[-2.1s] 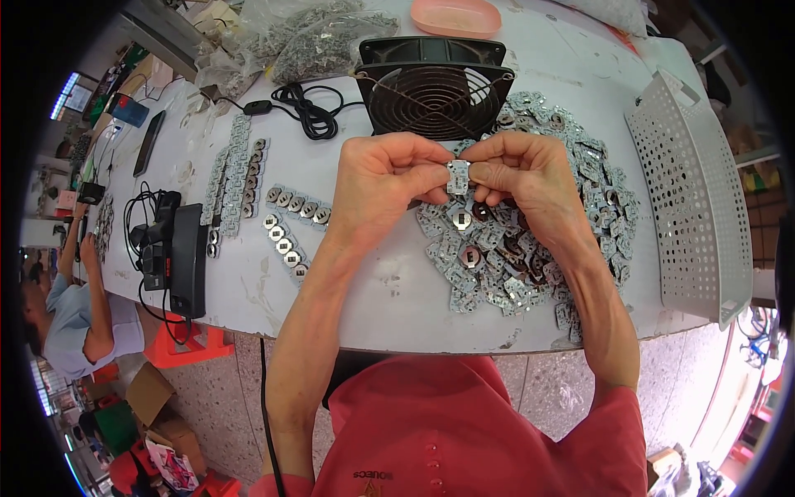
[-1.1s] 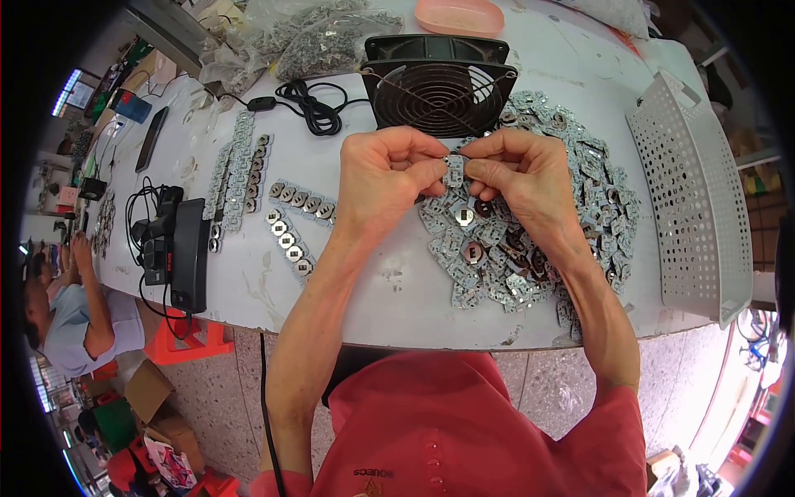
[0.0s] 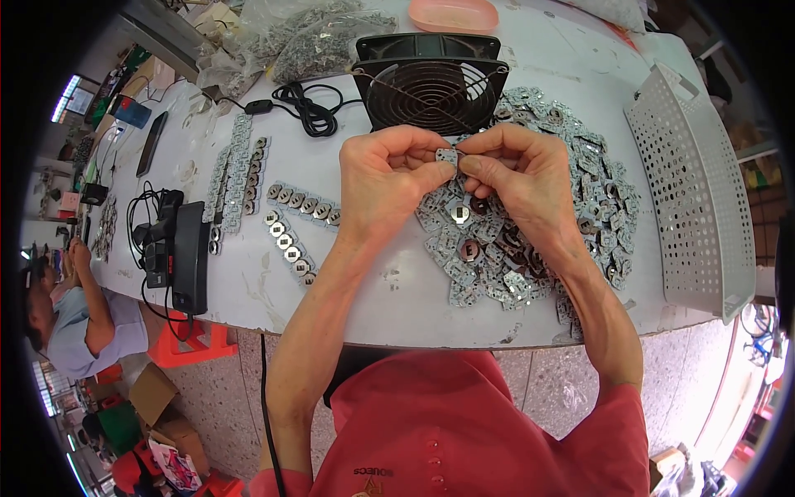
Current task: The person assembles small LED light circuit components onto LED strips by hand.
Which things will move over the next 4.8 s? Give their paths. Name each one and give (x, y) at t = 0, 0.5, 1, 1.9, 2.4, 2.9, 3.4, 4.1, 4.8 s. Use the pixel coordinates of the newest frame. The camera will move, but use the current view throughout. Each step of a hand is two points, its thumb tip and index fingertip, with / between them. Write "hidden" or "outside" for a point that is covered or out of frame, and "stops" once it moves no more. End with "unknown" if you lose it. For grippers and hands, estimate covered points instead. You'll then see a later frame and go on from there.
silver coin cell battery: (461, 162) (462, 162) (461, 163) (461, 163) (470, 157) (469, 155) (470, 155) (474, 153) (505, 131)
strip of LED circuit boards: (308, 205) (308, 205) (308, 205) (308, 205) (308, 205) (308, 205) (308, 205) (308, 205) (335, 217)
left hand: (447, 169)/(447, 146) (449, 170)/(448, 147) (451, 170)/(447, 147) (449, 168)/(447, 149) (448, 156)/(456, 141) (439, 152)/(452, 143) (436, 158)/(451, 147) (438, 156)/(452, 145) (327, 200)/(342, 168)
right hand: (469, 161)/(463, 153) (470, 161)/(464, 153) (471, 163)/(463, 156) (476, 164)/(466, 156) (479, 155)/(472, 147) (480, 154)/(474, 145) (480, 154)/(473, 145) (485, 152)/(477, 144) (516, 132)/(507, 119)

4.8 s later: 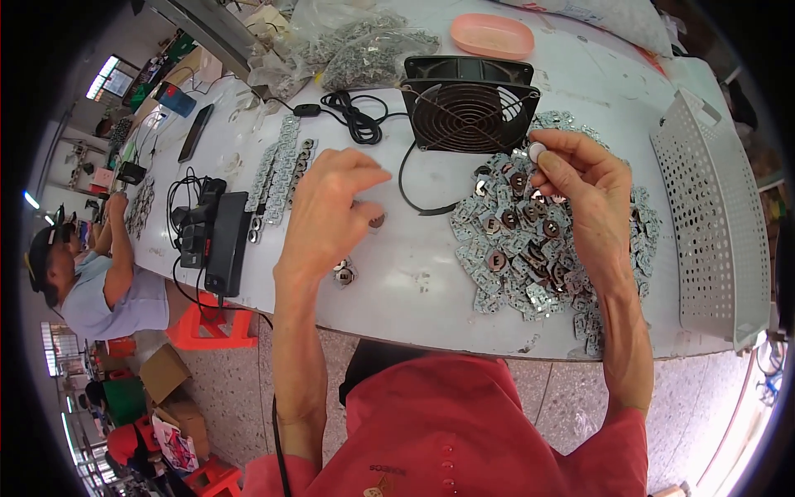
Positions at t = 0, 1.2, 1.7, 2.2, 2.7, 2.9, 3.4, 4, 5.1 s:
silver coin cell battery: (537, 153) (507, 189) (503, 200) (501, 192) (519, 200) (543, 163) (506, 183) (493, 205) (504, 195)
strip of LED circuit boards: (375, 220) (457, 143) (433, 173) (427, 167) (478, 206) (481, 157) (407, 172) (426, 182) (446, 185)
left hand: (369, 204)/(385, 176) (420, 188)/(388, 111) (461, 184)/(468, 170) (449, 178)/(456, 171) (462, 253)/(479, 229) (464, 215)/(447, 148) (442, 176)/(447, 162) (457, 195)/(459, 179) (456, 187)/(465, 174)
right hand: (546, 154)/(539, 141) (515, 194)/(506, 187) (509, 205)/(503, 197) (511, 193)/(504, 190) (528, 201)/(522, 188) (542, 169)/(536, 157) (513, 185)/(506, 178) (501, 203)/(495, 195) (507, 193)/(501, 189)

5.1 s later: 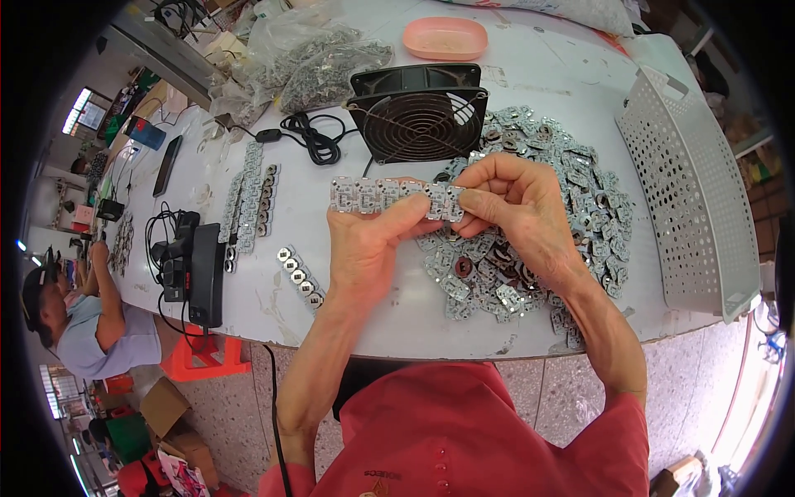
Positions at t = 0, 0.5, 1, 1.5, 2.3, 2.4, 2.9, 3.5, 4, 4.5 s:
silver coin cell battery: (461, 199) (454, 196) hidden hidden hidden hidden hidden (500, 173) (489, 172) (474, 186)
strip of LED circuit boards: (396, 199) (394, 196) (388, 189) (385, 181) (389, 177) (388, 178) (383, 177) (450, 154) (419, 158) (417, 163)
left hand: (411, 198)/(420, 184) (411, 196)/(419, 182) (422, 194)/(419, 179) (416, 184)/(414, 171) (418, 178)/(419, 166) (418, 179)/(418, 168) (416, 191)/(418, 186) (471, 183)/(470, 186) (439, 161)/(453, 156) (436, 167)/(445, 160)
right hand: (463, 197)/(458, 193) (456, 190)/(452, 186) (459, 187)/(454, 186) (453, 181)/(447, 179) (464, 184)/(456, 177) (462, 185)/(455, 178) (471, 191)/(468, 185) (511, 172)/(507, 170) (502, 166)/(497, 165) (479, 181)/(478, 174)

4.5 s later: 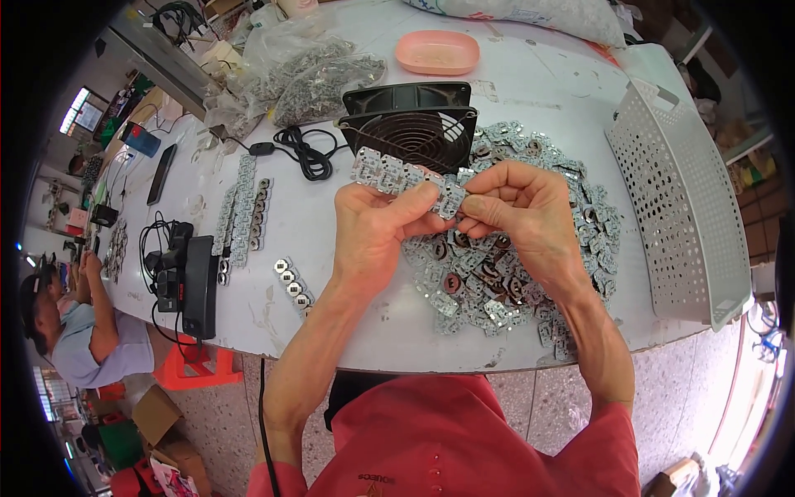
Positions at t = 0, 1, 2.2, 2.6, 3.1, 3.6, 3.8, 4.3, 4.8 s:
silver coin cell battery: (463, 204) hidden hidden hidden hidden hidden (527, 161) (467, 199) (466, 206)
strip of LED circuit boards: (407, 181) (409, 194) (391, 185) (394, 185) (391, 195) (428, 195) (414, 185) (417, 186) (422, 191)
small LED circuit board: hidden (459, 205) (438, 194) (443, 193) (449, 204) (471, 202) hidden hidden hidden
left hand: (427, 186)/(436, 178) (418, 188)/(441, 185) (416, 184)/(419, 175) (416, 181)/(421, 178) (425, 200)/(424, 191) (458, 207)/(455, 208) (444, 200)/(443, 194) (420, 172)/(436, 172) (426, 179)/(439, 181)
right hand: (469, 199)/(468, 192) (471, 198)/(463, 193) (449, 189)/(446, 184) (451, 186)/(450, 183) (459, 196)/(456, 189) (483, 198)/(480, 200) (528, 162)/(526, 165) (473, 194)/(474, 194) (472, 201)/(470, 197)

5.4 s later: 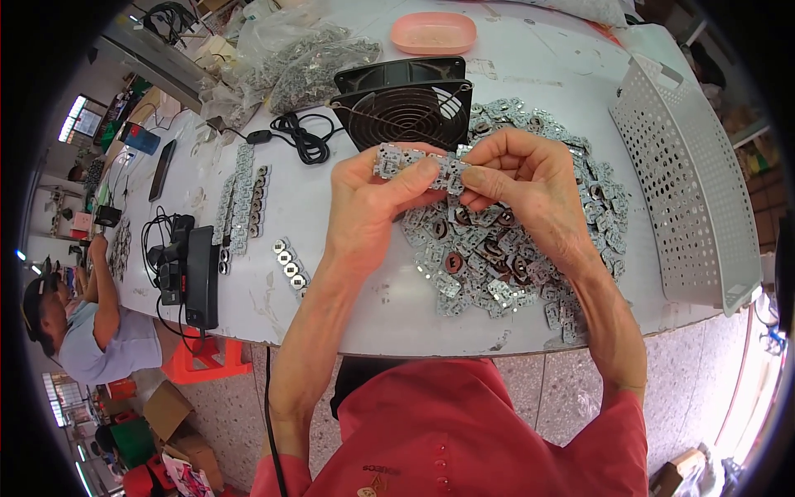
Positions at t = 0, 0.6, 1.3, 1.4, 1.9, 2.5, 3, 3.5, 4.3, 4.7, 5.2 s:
silver coin cell battery: hidden hidden hidden hidden hidden hidden hidden (501, 137) (469, 172) (457, 185) hidden
strip of LED circuit boards: (420, 168) (412, 172) (408, 176) (407, 176) (406, 171) (408, 174) (421, 192) (455, 194) (423, 171) (421, 177) (420, 184)
left hand: (430, 158)/(436, 156) (432, 168)/(435, 156) (430, 174)/(430, 165) (430, 174)/(429, 164) (427, 168)/(427, 156) (432, 176)/(431, 167) (441, 182)/(445, 175) (471, 199)/(472, 189) (439, 167)/(442, 148) (438, 175)/(441, 159) (443, 178)/(440, 160)
right hand: (470, 173)/(468, 168) (471, 172)/(468, 170) (457, 175)/(457, 174) (458, 176)/(457, 174) (459, 172)/(459, 168) (462, 174)/(460, 170) (466, 173)/(464, 171) (514, 129)/(510, 133) (477, 162)/(478, 164) (465, 181)/(466, 180) (465, 175)/(465, 173)

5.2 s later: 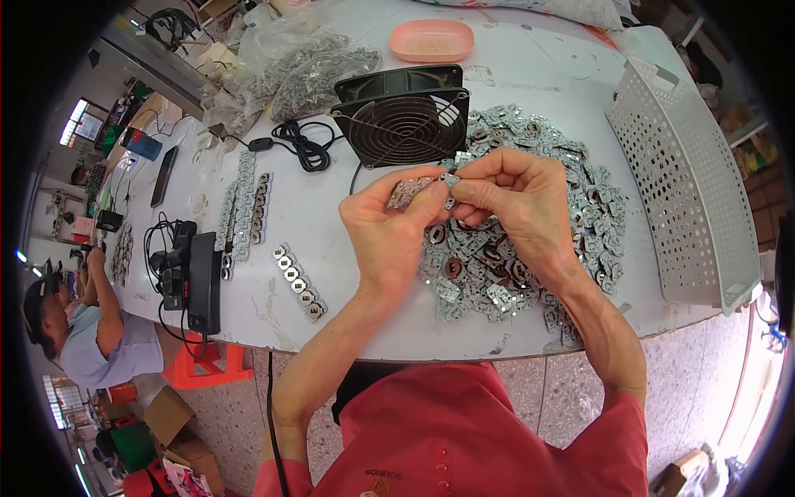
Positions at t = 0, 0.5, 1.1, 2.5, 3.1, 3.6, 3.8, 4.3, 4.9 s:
silver coin cell battery: hidden hidden hidden hidden hidden (484, 171) (504, 140) (471, 170) (460, 185)
strip of LED circuit boards: (419, 191) (415, 188) (412, 190) (411, 196) (411, 199) (407, 188) (463, 207) (412, 173) (432, 181)
left hand: (441, 185)/(438, 168) (443, 188)/(449, 167) (438, 189)/(443, 174) (440, 196)/(443, 172) (442, 196)/(442, 177) (445, 187)/(444, 180) (477, 203)/(484, 182) (416, 150)/(441, 162) (418, 150)/(450, 170)
right hand: (462, 182)/(462, 180) (468, 184)/(469, 181) (463, 184)/(463, 182) (468, 172)/(466, 168) (471, 176)/(467, 171) (489, 169)/(487, 168) (513, 135)/(510, 137) (481, 163)/(479, 163) (468, 180)/(467, 179)

